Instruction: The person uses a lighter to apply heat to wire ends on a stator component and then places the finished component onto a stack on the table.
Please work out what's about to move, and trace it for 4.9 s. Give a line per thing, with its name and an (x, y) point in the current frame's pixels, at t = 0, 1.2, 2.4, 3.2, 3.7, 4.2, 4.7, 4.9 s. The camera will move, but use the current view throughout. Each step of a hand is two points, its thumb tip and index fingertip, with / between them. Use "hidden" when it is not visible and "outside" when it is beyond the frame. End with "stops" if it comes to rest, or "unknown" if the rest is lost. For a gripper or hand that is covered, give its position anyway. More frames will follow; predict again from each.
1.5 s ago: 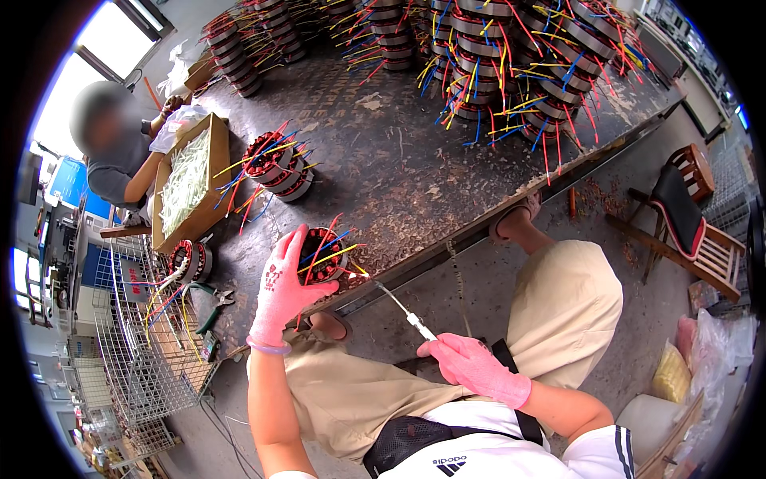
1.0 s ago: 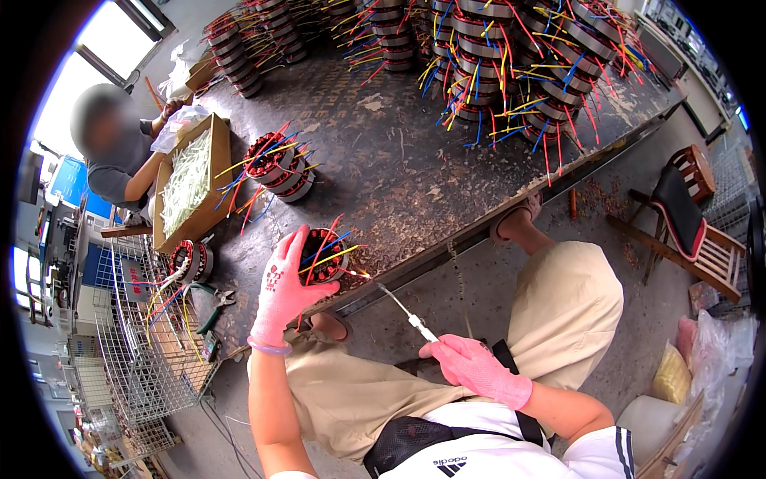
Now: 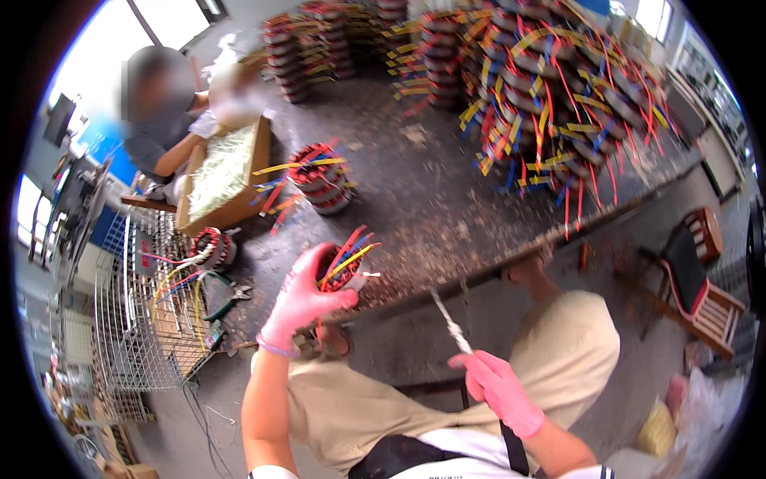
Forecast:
stator ring with red, yellow and blue wires: (339, 271) (357, 299) (348, 282) stops
slim gas torch lighter: (458, 336) (500, 318) (437, 349) stops
left hand: (356, 301)/(339, 248) (319, 301)/(378, 278) (351, 312)/(350, 251) stops
right hand: (470, 360)/(453, 367) (510, 335)/(491, 346) (447, 369)/(432, 378) stops

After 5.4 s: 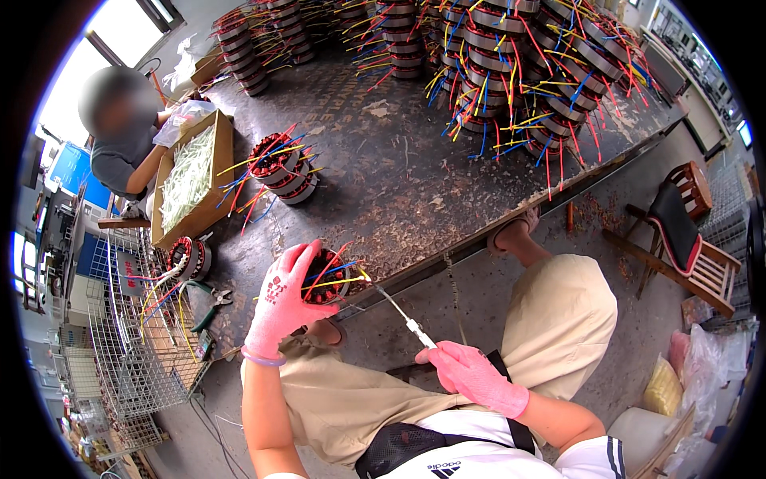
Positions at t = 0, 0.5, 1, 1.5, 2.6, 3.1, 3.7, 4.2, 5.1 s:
stator ring with red, yellow and blue wires: (324, 276) (323, 276) (323, 277) hidden hidden hidden (322, 277) (323, 277) (321, 293)
slim gas torch lighter: (420, 334) (421, 334) (421, 334) (420, 333) (420, 334) (419, 334) (422, 333) (420, 334) (482, 295)
right hand: (432, 353)/(419, 363) (434, 355)/(421, 365) (434, 354)/(422, 366) (433, 355)/(422, 365) (432, 353)/(420, 365) (430, 355)/(420, 366) (433, 353)/(421, 365) (431, 353)/(419, 367) (493, 324)/(474, 327)

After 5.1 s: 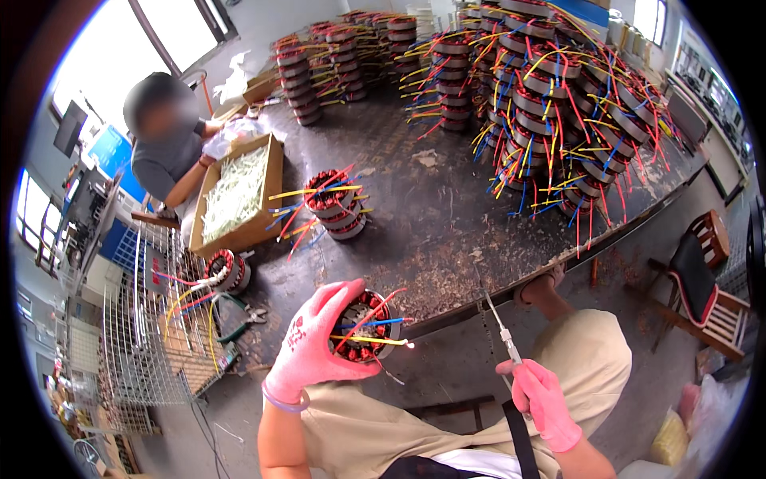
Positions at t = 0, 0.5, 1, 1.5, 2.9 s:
slim gas torch lighter: (509, 342) (459, 370) (448, 370) stops
left hand: (374, 365)/(359, 285) (365, 342)/(364, 278) stops
right hand: (517, 369)/(499, 372) (471, 391)/(454, 392) (460, 390)/(443, 397) stops

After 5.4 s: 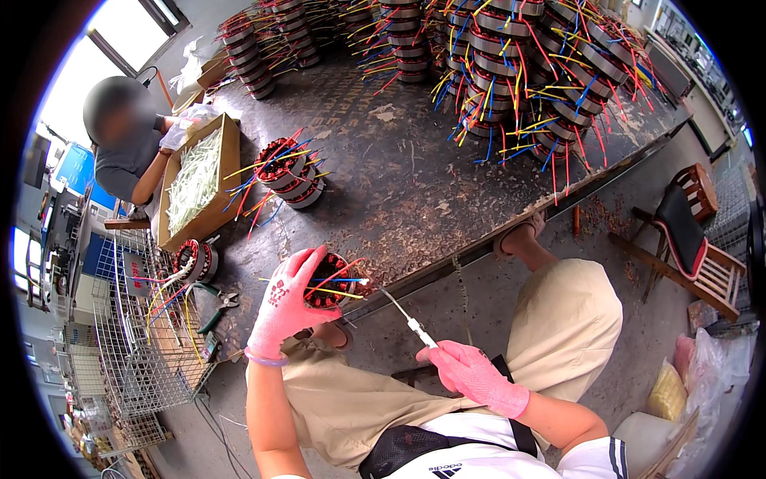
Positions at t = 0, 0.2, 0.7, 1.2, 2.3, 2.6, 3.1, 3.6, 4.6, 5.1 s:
stator ring with red, yellow and blue wires: hidden hidden (329, 282) (304, 303) (310, 290) stops
slim gas torch lighter: (421, 333) (420, 334) (428, 331) (484, 298) (429, 340) stops
right hand: (434, 356)/(421, 363) (432, 355)/(419, 362) (439, 349)/(425, 359) (496, 324)/(476, 331) (447, 366)/(431, 373) stops

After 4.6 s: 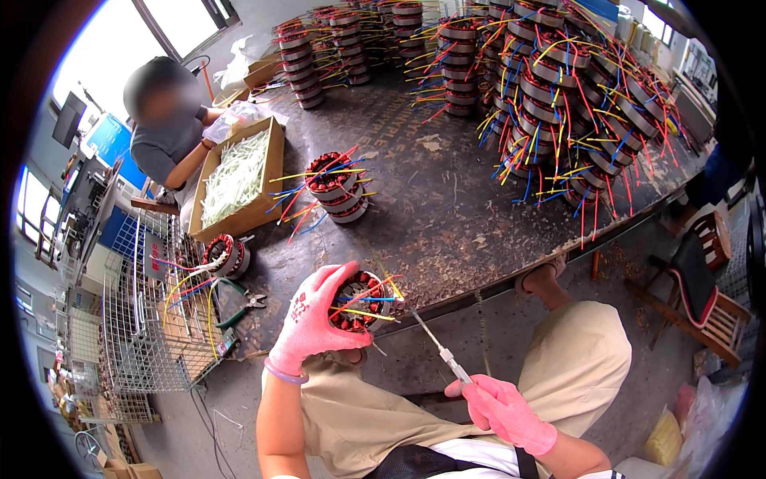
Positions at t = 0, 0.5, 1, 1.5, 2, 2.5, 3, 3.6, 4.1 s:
stator ring with red, yellow and blue wires: (357, 302) (358, 302) (353, 310) (364, 307) (364, 291) (374, 292) stops
slim gas torch lighter: (454, 364) (453, 364) (484, 349) (513, 323) (491, 332) (454, 347) (421, 352) (432, 286) (436, 311)
left hand: (368, 339)/(354, 266) (367, 340)/(354, 266) (364, 353)/(352, 269) (369, 351)/(354, 271) (368, 322)/(358, 259) (370, 319)/(358, 262) (372, 314)/(360, 256) (377, 390)/(374, 374) (384, 389)/(386, 375)
right hand: (468, 387)/(449, 395) (467, 388)/(449, 394) (500, 373)/(478, 379) (524, 343)/(502, 351) (504, 354)/(485, 358) (465, 369)/(443, 374) (431, 375)/(410, 377) (450, 303)/(422, 318) (450, 333)/(422, 340)

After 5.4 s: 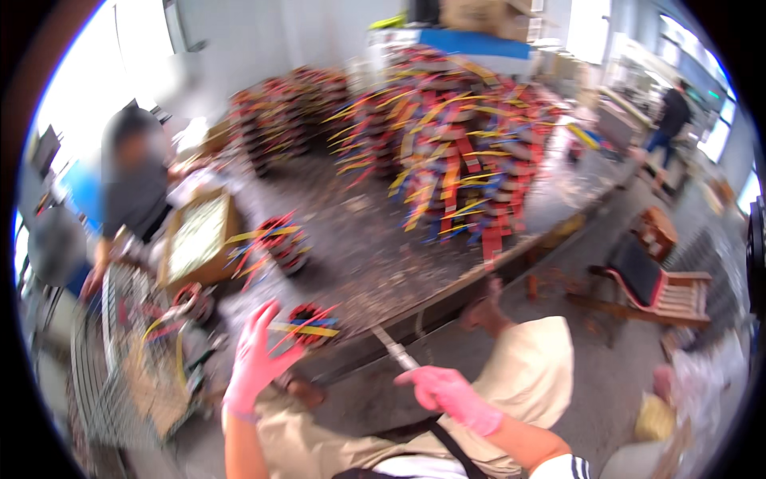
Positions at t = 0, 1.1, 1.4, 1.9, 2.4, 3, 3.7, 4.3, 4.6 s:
slim gas torch lighter: (402, 357) (411, 351) (409, 356) (421, 352) (428, 352) (422, 359) (415, 355) (406, 359) (406, 363)
left hand: (300, 352)/(280, 304) (316, 355)/(323, 310) (316, 354)/(324, 309) (333, 311)/(334, 312) (325, 313)/(335, 313) (312, 355)/(303, 299) (323, 349)/(313, 297) (319, 352)/(303, 298) (316, 352)/(303, 300)
right hand: (421, 376)/(402, 380) (423, 363)/(411, 375) (422, 368)/(410, 378) (434, 362)/(426, 381) (437, 360)/(434, 380) (433, 368)/(426, 389) (421, 362)/(412, 377) (419, 369)/(410, 382) (417, 374)/(406, 385)

